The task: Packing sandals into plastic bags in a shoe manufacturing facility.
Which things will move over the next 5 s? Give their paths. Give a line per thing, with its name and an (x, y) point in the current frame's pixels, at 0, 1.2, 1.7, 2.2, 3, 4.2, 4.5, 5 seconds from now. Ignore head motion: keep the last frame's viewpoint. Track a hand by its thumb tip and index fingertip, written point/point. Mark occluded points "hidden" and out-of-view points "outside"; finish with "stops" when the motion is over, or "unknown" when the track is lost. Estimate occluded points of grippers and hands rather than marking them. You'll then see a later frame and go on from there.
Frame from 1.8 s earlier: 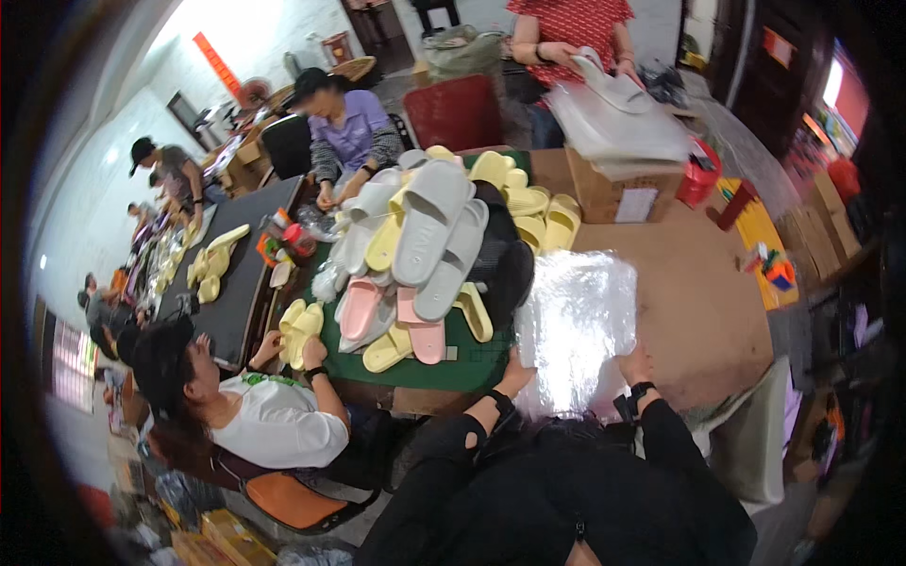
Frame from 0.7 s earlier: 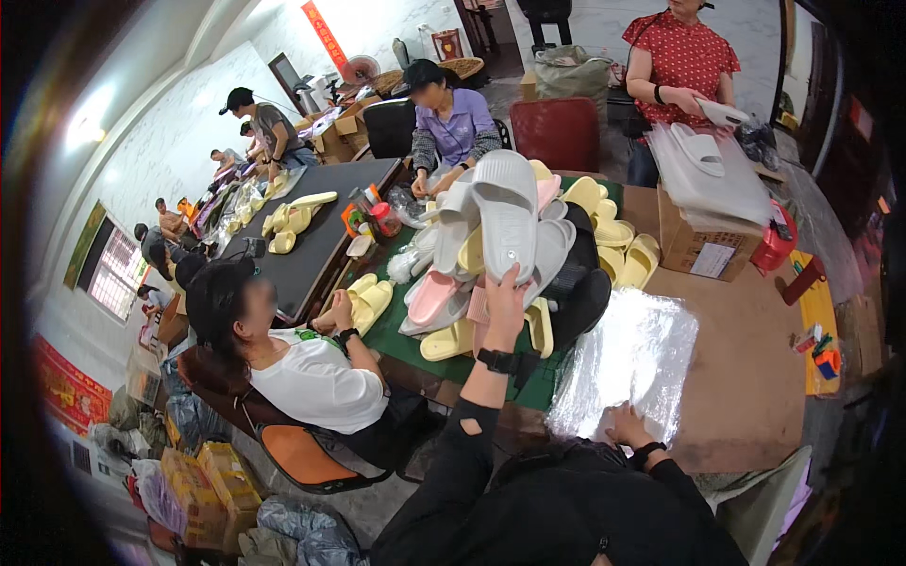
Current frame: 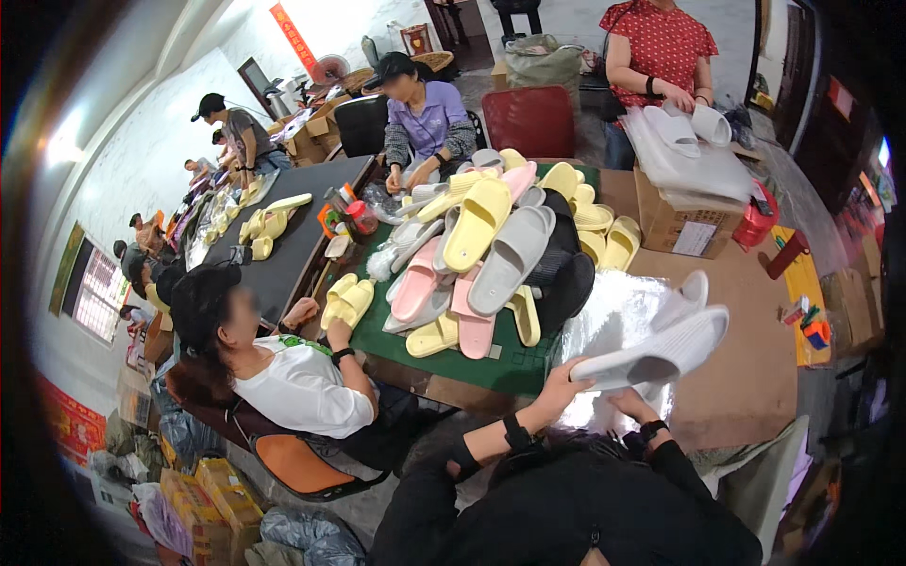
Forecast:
pair of gray sandals: (658, 342) (639, 354) (639, 351) (629, 348) (640, 355) (617, 428) (619, 428) (647, 409)
clear plastic bag: (612, 328) (612, 328) (612, 328) (612, 328) (612, 328) (612, 328) (623, 347) (632, 345)
left hand: (593, 382)/(595, 362) (573, 422)/(593, 406) (571, 425)/(593, 405) (565, 426)/(588, 406) (570, 425)/(592, 409) (592, 381)/(604, 368) (591, 359)/(602, 345) (605, 370)/(616, 358)
right hand: (605, 402)/(610, 388) (664, 363)/(671, 351) (671, 361)/(686, 349) (648, 360)/(670, 348) (630, 360)/(642, 346) (643, 442)/(629, 430) (642, 440)/(630, 431) (635, 420)/(644, 416)

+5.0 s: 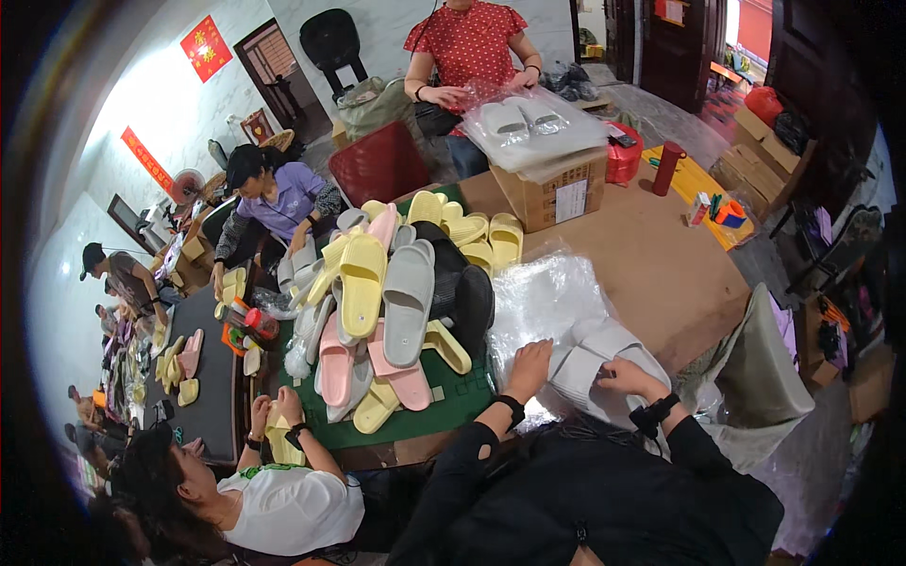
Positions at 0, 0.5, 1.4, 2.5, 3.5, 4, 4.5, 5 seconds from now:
pair of gray sandals: (606, 368) (592, 350) (561, 346) (564, 347) (557, 332) (555, 320) stops
left hand: (546, 358)/(550, 341) (558, 368)/(570, 345) (530, 383)/(515, 366) (539, 394)/(533, 381) (539, 399)/(538, 395) (545, 403)/(542, 402) stops
right hand: (600, 384)/(607, 376) (587, 373)/(594, 368) (559, 368)/(563, 341) (581, 383)/(581, 368) (580, 392)/(582, 389) (565, 401)/(559, 389) (582, 389)/(586, 384) (564, 401)/(562, 392)

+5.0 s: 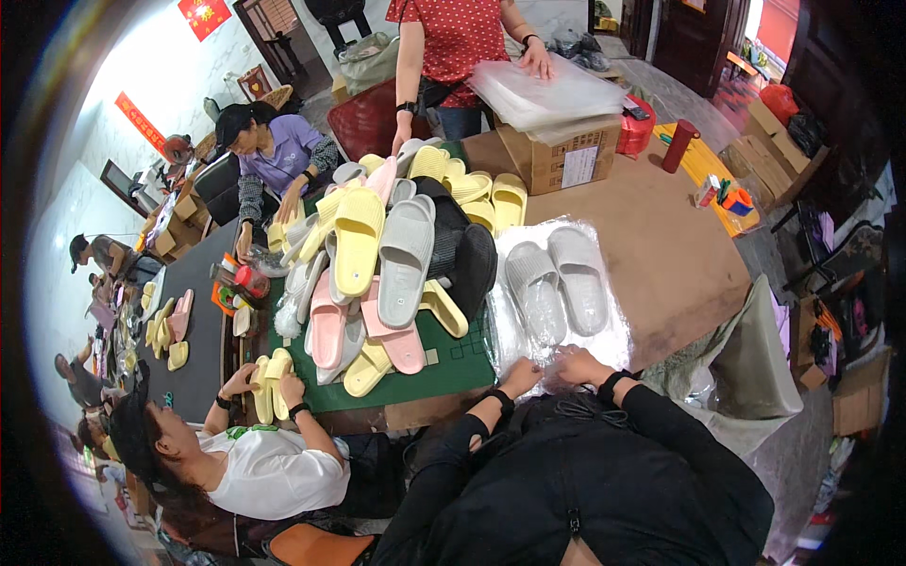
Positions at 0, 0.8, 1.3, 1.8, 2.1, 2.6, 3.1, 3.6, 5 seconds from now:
pair of gray sandals: (558, 287) (558, 287) (558, 287) (559, 283) (570, 271) (649, 247) (656, 259) stops
clear plastic bag: (558, 301) (558, 300) (557, 298) (559, 296) (577, 278) (658, 250) (662, 267) stops
pair of yellow sandals: (351, 236) (351, 236) (351, 236) (351, 236) (351, 236) (351, 236) (351, 236) (351, 236) (484, 251)
left hand: (544, 374)/(537, 373) (545, 374)/(539, 375) (544, 373)/(543, 373) (548, 381)/(550, 369) (544, 381)/(552, 362) (554, 379)/(558, 362) (550, 377)/(556, 361) (407, 274)/(387, 267) (501, 318)/(481, 283)
right hand: (561, 372)/(558, 362) (572, 358)/(575, 349) (548, 391)/(545, 382) (554, 324)/(554, 328) (613, 270)/(604, 271) (678, 239)/(692, 234) (571, 361)/(566, 339) stops

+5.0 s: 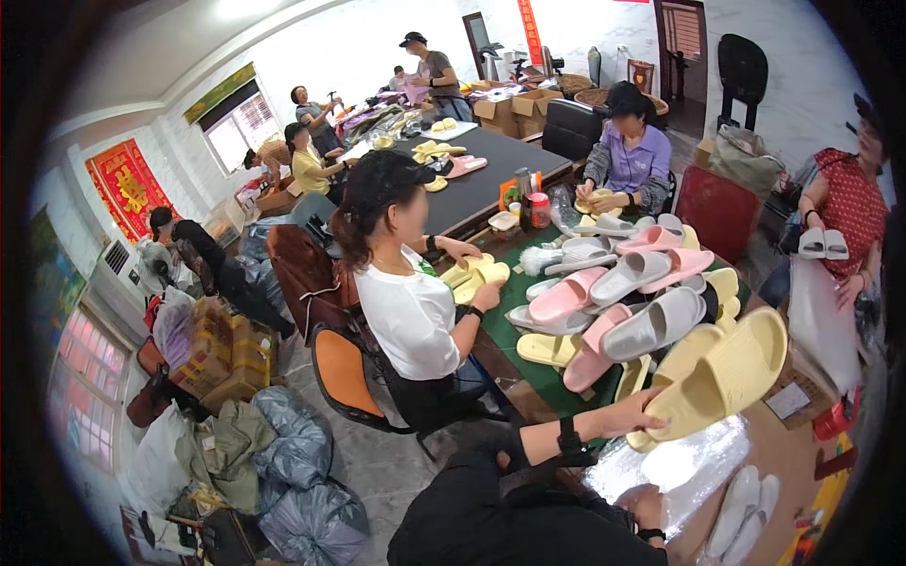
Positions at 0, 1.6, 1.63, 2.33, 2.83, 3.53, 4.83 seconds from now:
pair of yellow sandals: (708, 379) (697, 452) (698, 453) (675, 473) (672, 474) (668, 470) (696, 466)
left hand: (669, 425)/(682, 394) (661, 459)/(669, 432) (662, 460)/(672, 436) (654, 460)/(658, 453) (639, 464)/(645, 456) (635, 472)/(637, 460) (609, 500)/(630, 496)
right hand: (629, 502)/(647, 489) (720, 480)/(709, 465) (720, 480)/(709, 464) (702, 494)/(711, 487) (695, 493)/(705, 485) (672, 481)/(676, 475) (689, 473)/(696, 463)

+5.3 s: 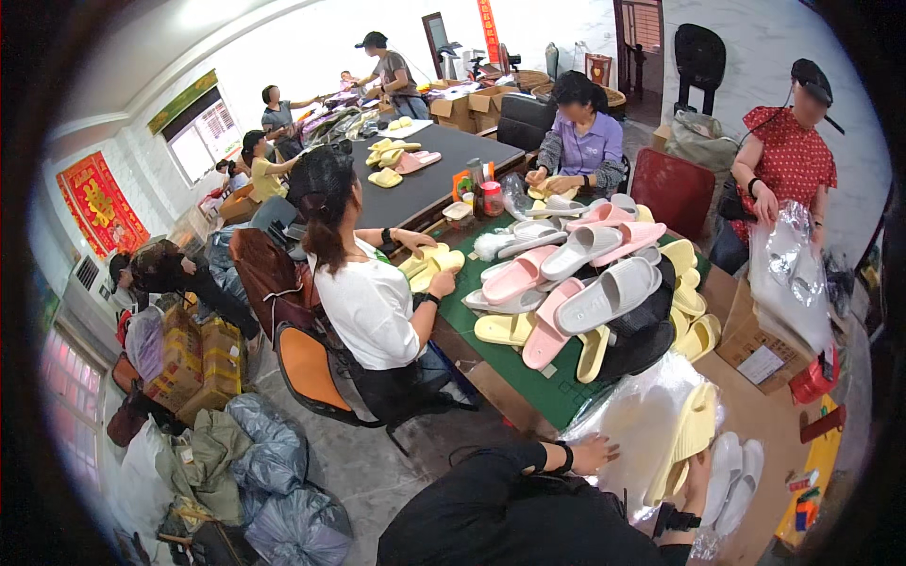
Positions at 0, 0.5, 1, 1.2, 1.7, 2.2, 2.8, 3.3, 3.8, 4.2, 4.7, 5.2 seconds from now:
pair of yellow sandals: (688, 436) (665, 448) (657, 446) (658, 449) (661, 461) (652, 461) (671, 470) (646, 491) (657, 492) (666, 488) (678, 474) (679, 459)
clear plastic bag: (641, 424) (641, 424) (641, 424) (641, 424) (641, 424) (641, 424) (641, 424) (641, 424) (646, 421) (643, 421) (658, 427) (679, 412)
left hand: (594, 475)/(618, 454) (597, 483)/(623, 447) (600, 483)/(621, 465) (597, 480)/(617, 467) (595, 479)/(615, 469) (596, 477)/(615, 468) (599, 472)/(618, 465) (609, 460)/(623, 454) (634, 447)/(644, 440) (650, 459)/(659, 445) (652, 455)/(670, 439) (656, 464)/(674, 445)
right hand: (689, 449)/(694, 437) (671, 456)/(668, 448) (662, 456)/(660, 446) (663, 459)/(661, 448) (664, 471)/(663, 460) (656, 472)/(655, 459) (674, 476)/(670, 466) (663, 497)/(660, 488) (664, 506)/(661, 499) (662, 498)/(664, 485) (659, 488)/(668, 477) (657, 473)/(675, 461)

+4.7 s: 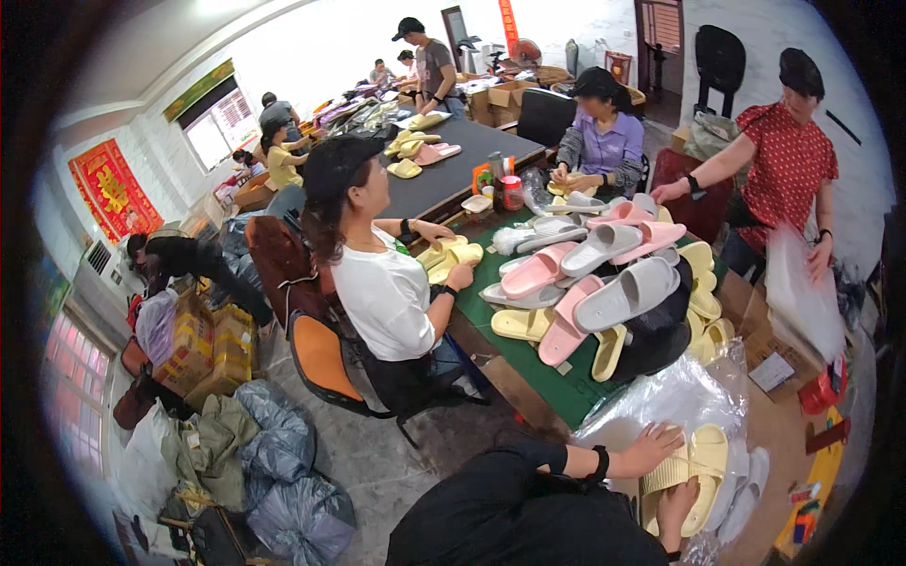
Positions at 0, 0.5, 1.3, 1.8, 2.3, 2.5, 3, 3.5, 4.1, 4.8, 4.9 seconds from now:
pair of yellow sandals: (687, 477) (688, 462) (703, 438) (678, 440) (677, 442) (676, 435) (662, 439) (681, 434) (671, 426) stops
clear plastic bag: (672, 429) (691, 415) (700, 417) (676, 430) (675, 432) (675, 427) (666, 432) (676, 431) (667, 429) stops
left hand: (662, 457)/(680, 441) (666, 466)/(685, 447) (673, 470)/(693, 440) (662, 427)/(659, 421) (648, 434)/(644, 435) (644, 439)/(641, 441) (636, 454)/(629, 450) (621, 468)/(626, 464) (616, 460)/(625, 458) (597, 458)/(605, 459) (596, 459)/(607, 461)
right hand: (667, 490)/(676, 480) (665, 476)/(683, 464) (668, 456)/(676, 448) (667, 447)/(674, 438) (661, 443)/(672, 441) (663, 433)/(670, 435) (655, 447)/(661, 439) (661, 445)/(686, 431) (631, 457)/(647, 443) (625, 448)/(633, 438) (626, 449)/(636, 439)

